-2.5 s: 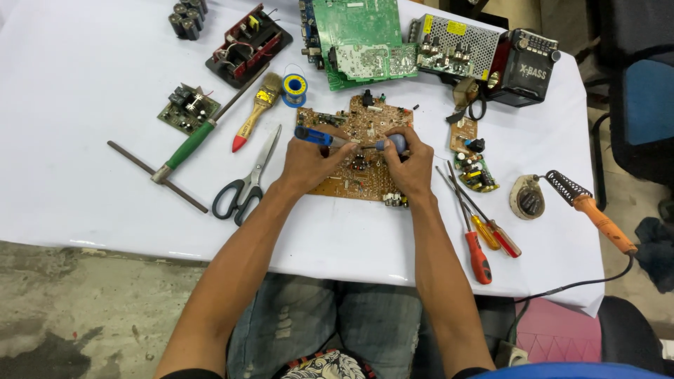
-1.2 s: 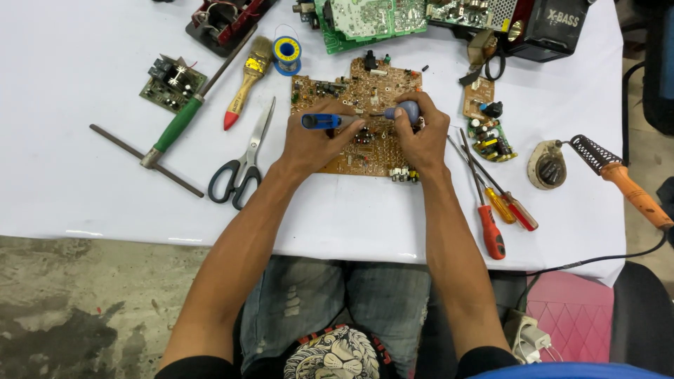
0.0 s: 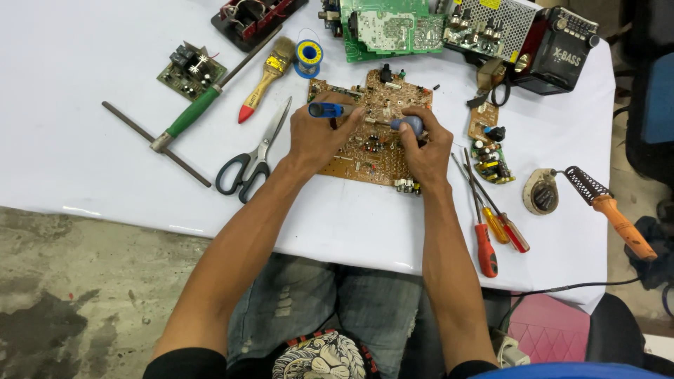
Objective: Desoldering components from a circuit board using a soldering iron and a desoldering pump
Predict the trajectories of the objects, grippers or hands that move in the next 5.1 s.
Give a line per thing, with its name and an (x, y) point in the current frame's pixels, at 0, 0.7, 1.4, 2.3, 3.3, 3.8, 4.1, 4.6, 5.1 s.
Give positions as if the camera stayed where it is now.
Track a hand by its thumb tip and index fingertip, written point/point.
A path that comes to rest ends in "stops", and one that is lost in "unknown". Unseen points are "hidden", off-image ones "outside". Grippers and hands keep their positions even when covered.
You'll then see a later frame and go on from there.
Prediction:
stubby blue-gray handled screwdriver: (404, 124) (403, 116) (404, 113) (406, 115) (404, 119) (402, 114) (402, 117) (381, 127) (395, 125)
right hand: (403, 121)/(404, 109) (399, 119)/(406, 100) (405, 116)/(412, 99) (407, 115)/(412, 100) (405, 119)/(407, 108) (400, 118)/(405, 102) (401, 119)/(406, 103) (377, 136)/(383, 115) (392, 125)/(395, 109)

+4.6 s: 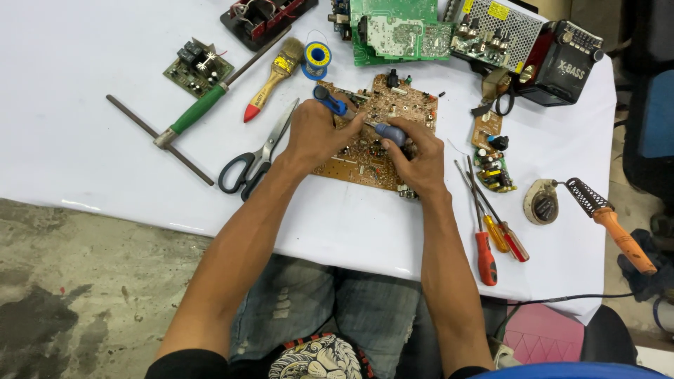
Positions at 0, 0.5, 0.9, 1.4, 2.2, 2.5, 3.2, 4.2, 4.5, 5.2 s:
blue and gray desoldering pump: (334, 104) (328, 108) (333, 113) (334, 112) (339, 119) (342, 121) (339, 118) (332, 109) (331, 110) (337, 118)
stubby blue-gray handled screwdriver: (388, 132) (401, 130) (397, 130) (406, 136) (408, 136) (411, 135) (410, 134) (392, 135) (392, 135) (407, 132)
left hand: (363, 113)/(351, 113) (364, 117)/(353, 114) (364, 121)/(356, 115) (366, 125)/(358, 117) (373, 131)/(366, 124) (372, 132)/(366, 125) (372, 133)/(365, 127) (358, 128)/(352, 124) (358, 125)/(353, 121) (364, 123)/(358, 117)
right hand: (383, 140)/(389, 120) (398, 130)/(402, 114) (396, 132)/(397, 117) (405, 133)/(404, 122) (408, 133)/(407, 123) (410, 132)/(408, 122) (407, 131)/(408, 120) (392, 137)/(390, 122) (389, 139)/(390, 124) (407, 130)/(406, 118)

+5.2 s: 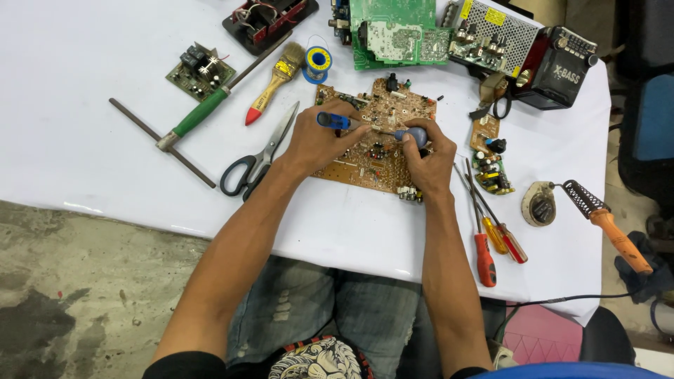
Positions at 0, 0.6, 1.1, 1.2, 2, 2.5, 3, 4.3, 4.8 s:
blue and gray desoldering pump: (338, 122) (346, 130) (344, 128) (343, 127) (342, 123) (344, 125) (360, 100) (358, 105) (353, 106)
stubby blue-gray handled screwdriver: (408, 136) (410, 138) (414, 123) (405, 125) (400, 124) (402, 122) (418, 116) stops
left hand: (365, 127)/(359, 121) (377, 136)/(371, 128) (372, 127)/(368, 120) (370, 122)/(368, 115) (371, 118)/(368, 108) (371, 122)/(372, 112) (391, 105)/(386, 93) (393, 105)/(386, 97) (392, 105)/(382, 99)
right hand: (408, 134)/(406, 122) (408, 135)/(407, 126) (410, 127)/(419, 109) (398, 130)/(408, 110) (394, 133)/(404, 111) (395, 133)/(406, 107) (413, 124)/(427, 108) (413, 124)/(429, 107) (416, 126)/(432, 108)

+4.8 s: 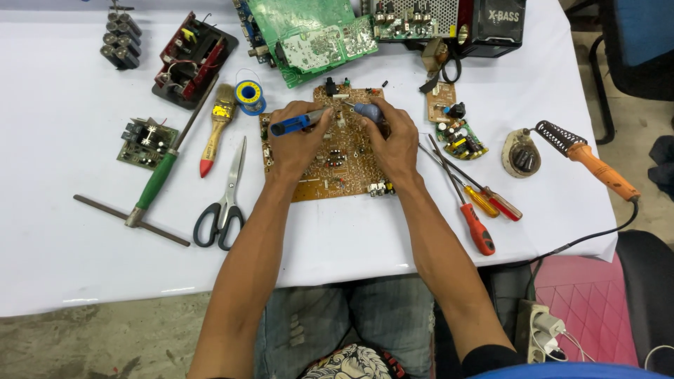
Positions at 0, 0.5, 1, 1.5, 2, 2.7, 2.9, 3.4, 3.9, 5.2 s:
blue and gray desoldering pump: (296, 123) (299, 122) (298, 120) (295, 120) (300, 124) (303, 125) (299, 123) (299, 118) (294, 108) (293, 103)
stubby blue-gray handled screwdriver: (365, 111) (359, 113) (363, 112) (365, 111) (364, 111) (368, 110) (364, 111) (356, 118) (355, 118) (363, 126)
left hand: (333, 110)/(321, 107) (332, 109)/(323, 105) (330, 107)/(320, 104) (329, 107)/(318, 105) (329, 108)/(319, 105) (332, 110)/(321, 105) (332, 111)/(319, 107) (337, 118)/(317, 103) (322, 104)/(315, 95) (323, 121)/(319, 109)
right hand: (364, 121)/(373, 98) (359, 125)/(367, 102) (361, 122)/(372, 101) (366, 119)/(376, 99) (362, 120)/(374, 101) (364, 118)/(377, 99) (361, 120)/(372, 98) (352, 130)/(360, 108) (353, 127)/(359, 106) (361, 131)/(363, 114)

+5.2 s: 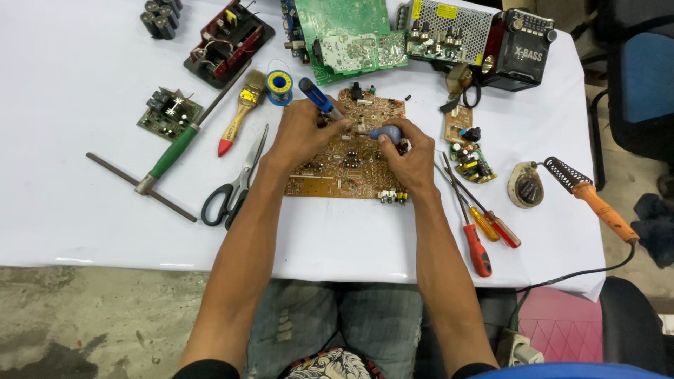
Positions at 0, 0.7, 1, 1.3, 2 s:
blue and gray desoldering pump: (321, 100) (321, 103) (324, 102) (324, 104) (344, 117)
stubby blue-gray handled screwdriver: (383, 134) (383, 129) (386, 130) (384, 133) (414, 130)
left hand: (347, 123)/(345, 111) (348, 125)/(346, 114) (347, 127)/(345, 115) (348, 123)/(345, 111) (363, 135)/(360, 125)
right hand: (381, 138)/(385, 123) (383, 135)/(386, 119) (385, 134)/(388, 119) (384, 136)/(386, 121) (414, 131)/(415, 121)

